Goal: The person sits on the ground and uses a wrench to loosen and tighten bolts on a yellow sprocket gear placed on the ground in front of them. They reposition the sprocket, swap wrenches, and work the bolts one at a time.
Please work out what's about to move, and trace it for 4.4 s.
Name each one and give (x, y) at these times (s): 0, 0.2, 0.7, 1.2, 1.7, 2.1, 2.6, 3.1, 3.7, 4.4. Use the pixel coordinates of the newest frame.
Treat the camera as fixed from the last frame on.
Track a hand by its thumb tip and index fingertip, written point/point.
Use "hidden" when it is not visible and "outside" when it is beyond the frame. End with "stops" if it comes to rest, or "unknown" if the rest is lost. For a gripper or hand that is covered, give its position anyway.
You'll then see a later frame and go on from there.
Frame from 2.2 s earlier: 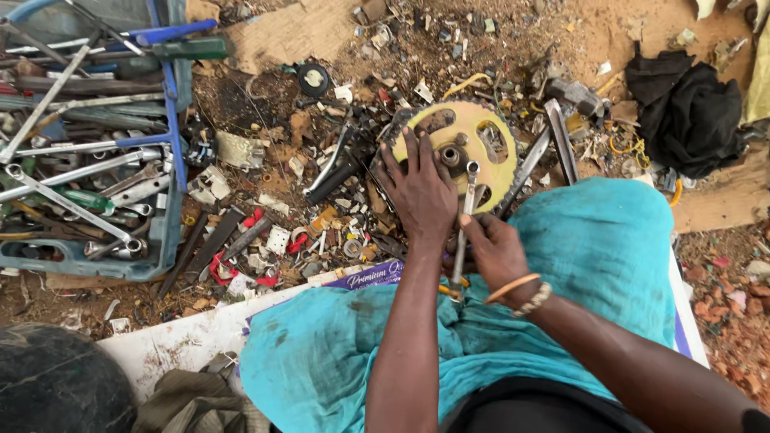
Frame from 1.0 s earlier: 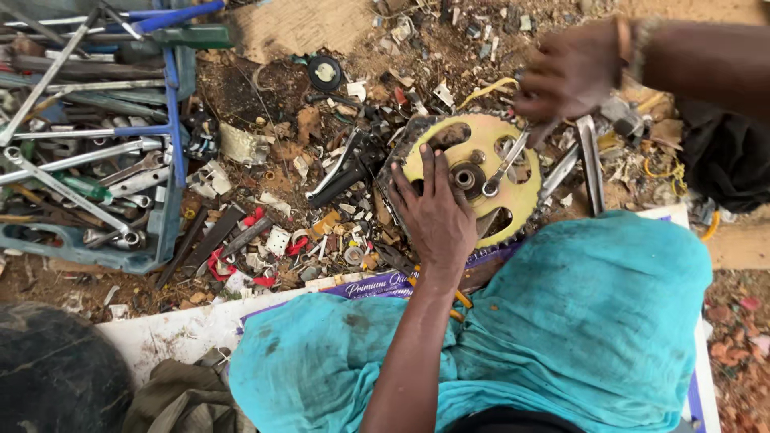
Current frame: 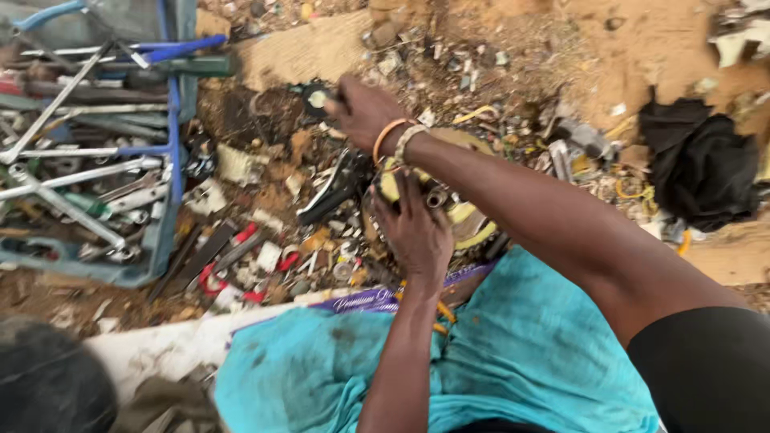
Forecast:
yellow sprocket gear: (443, 195) (441, 199) (446, 185) (445, 172) (430, 202) (435, 202) (438, 200) (436, 202) (434, 208) (430, 208)
silver ring wrench: (466, 183) (456, 194) (445, 107) (525, 236) (495, 270) (476, 287) (479, 302) (449, 292) (469, 272) (503, 249)
left hand: (433, 202)/(407, 169) (428, 201)/(409, 174) (441, 232)/(433, 232) (459, 215)/(467, 211) (417, 233)/(402, 215) (408, 224)/(391, 209) (428, 235)/(398, 222) (433, 240)/(394, 215) (431, 251)/(407, 223) (422, 250)/(403, 226)
right hand: (324, 104)/(336, 92) (352, 97)/(364, 99) outside/(477, 8) (565, 269)/(549, 255) (511, 298)/(493, 299) (481, 297)/(470, 301) (485, 315)/(471, 315) (455, 301)/(446, 306) (479, 310)/(471, 306) (537, 291)/(531, 265)

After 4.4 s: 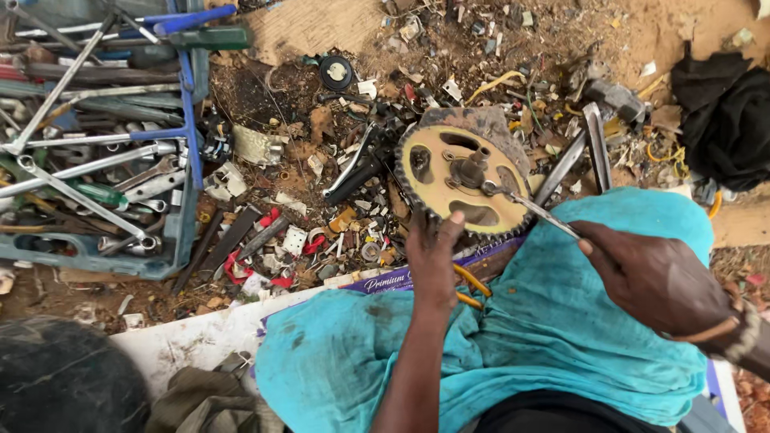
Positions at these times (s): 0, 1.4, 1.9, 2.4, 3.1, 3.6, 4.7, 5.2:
silver ring wrench: (544, 215) (511, 207) (523, 160) (471, 128) (523, 179) (491, 232) (464, 137) (467, 77)
left hand: (459, 220)/(432, 198) (448, 173)/(433, 135) (448, 184)/(435, 141) (451, 177)/(434, 136) (448, 165)/(429, 126) (447, 162)/(428, 125) (451, 180)/(430, 136) (449, 174)/(429, 134)
right hand: (583, 255)/(574, 230) (552, 238)/(533, 209) (541, 90)/(544, 103) (408, 77)/(434, 68) (560, 189)/(561, 199) (501, 243)/(489, 251) (382, 17)/(406, 45) (447, 20)/(444, 11)

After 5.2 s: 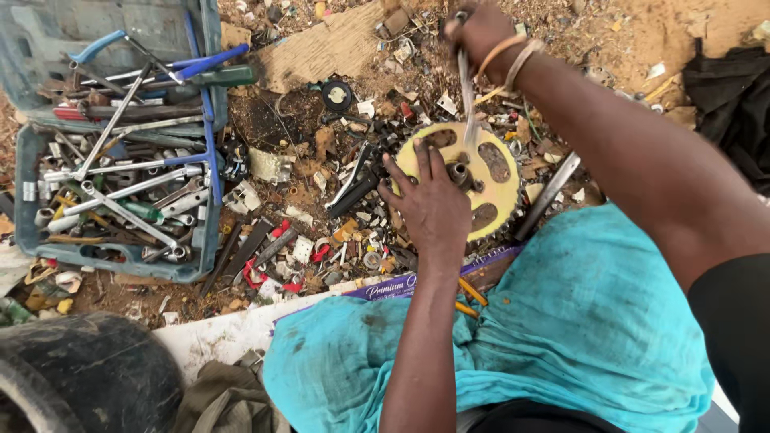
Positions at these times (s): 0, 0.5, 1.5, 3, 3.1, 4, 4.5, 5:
silver ring wrench: (466, 90) (538, 208) (545, 193) (574, 192) (552, 218) (474, 254) (502, 228) (503, 160)
right hand: (441, 38)/(441, 29) (582, 213)/(591, 220) (591, 183)/(597, 191) (588, 235)/(569, 226) (564, 261)/(551, 254) (475, 266)/(466, 277) (519, 258)/(519, 264) (508, 48)/(518, 62)

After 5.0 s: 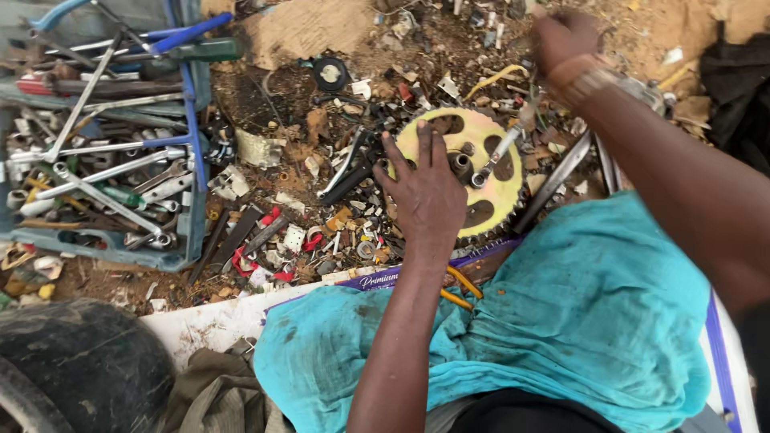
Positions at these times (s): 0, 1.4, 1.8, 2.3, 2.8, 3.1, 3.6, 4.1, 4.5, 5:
silver ring wrench: (505, 144) (518, 224) (483, 235) (552, 186) (521, 23) (504, 154) (491, 154) (477, 162) (476, 171) (547, 132)
left hand: (441, 175)/(429, 132) (441, 160)/(426, 117) (445, 159)/(428, 120) (445, 170)/(431, 128) (442, 174)/(430, 130) (423, 172)/(406, 149) (466, 195)/(457, 192) (455, 203)/(439, 183) (456, 208)/(431, 190) (454, 214)/(417, 185)
right hand: (518, 23)/(527, 39) (535, 265)/(523, 256) (486, 268)/(476, 270) (596, 191)/(592, 200) (512, 13)/(505, 32) (482, 170)/(493, 152) (464, 165)/(479, 150) (457, 177)/(474, 164) (461, 185)/(464, 166) (494, 151)/(487, 150)

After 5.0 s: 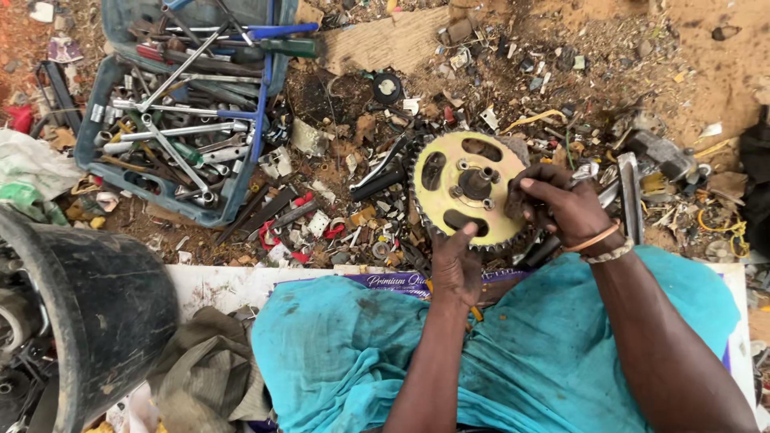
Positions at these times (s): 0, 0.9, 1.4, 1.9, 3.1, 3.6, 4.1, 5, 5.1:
yellow sprocket gear: (473, 188) (481, 158) (476, 182) (475, 186) (476, 186) (475, 212) (473, 218) (485, 205) (486, 205)
silver ring wrench: (577, 176) (536, 223) (520, 262) (478, 294) (662, 281) (620, 286) (612, 259) (489, 287) (480, 285)
left hand: (473, 231)/(445, 202) (482, 201)/(467, 177) (436, 253)/(449, 246) (443, 265)/(462, 269) (426, 165)/(407, 164) (443, 240)/(445, 235) (376, 432)/(377, 417) (446, 217)/(444, 200) (449, 218)/(448, 203)
right hand: (524, 184)/(517, 183) (515, 202)/(515, 176) (509, 246)/(508, 222) (471, 291)/(457, 273) (616, 253)/(626, 212) (695, 282)/(620, 262) (618, 318)/(601, 291) (490, 298)/(486, 294) (484, 295)/(481, 293)

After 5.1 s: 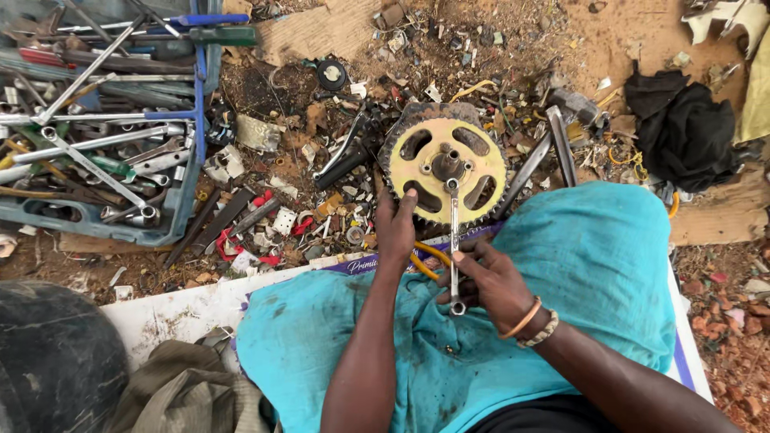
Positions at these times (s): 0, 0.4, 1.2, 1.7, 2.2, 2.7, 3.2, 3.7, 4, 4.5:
yellow sprocket gear: (446, 170) (453, 167) (453, 153) (477, 135) (465, 131) (470, 126) (470, 123) (462, 125) (457, 126) (455, 129)
silver ring wrench: (455, 247) (485, 220) (482, 188) (509, 95) (504, 77) (520, 72) (538, 67) (547, 65) (543, 69) (543, 78)
dark flat metal bar: (562, 146) (562, 146) (562, 146) (562, 146) (542, 146) (647, 15) (565, 25) outside outside outside
left hand: (411, 193)/(405, 181) (432, 196)/(428, 195) (460, 195)/(475, 164) (462, 139)/(460, 128) (446, 141)/(446, 125) (450, 122)/(456, 126) (463, 126)/(464, 125) (466, 119)/(464, 127) (471, 125)/(463, 125) (452, 131)/(455, 136)
right hand: (462, 253)/(456, 255) (493, 243)/(493, 224) (513, 232)/(491, 194) (569, 66)/(560, 46) (538, 178)/(544, 152) (702, 80)/(697, 35) (647, 71)/(637, 32) (753, 22)/outside (698, 55)/(695, 29) (691, 79)/(699, 70)

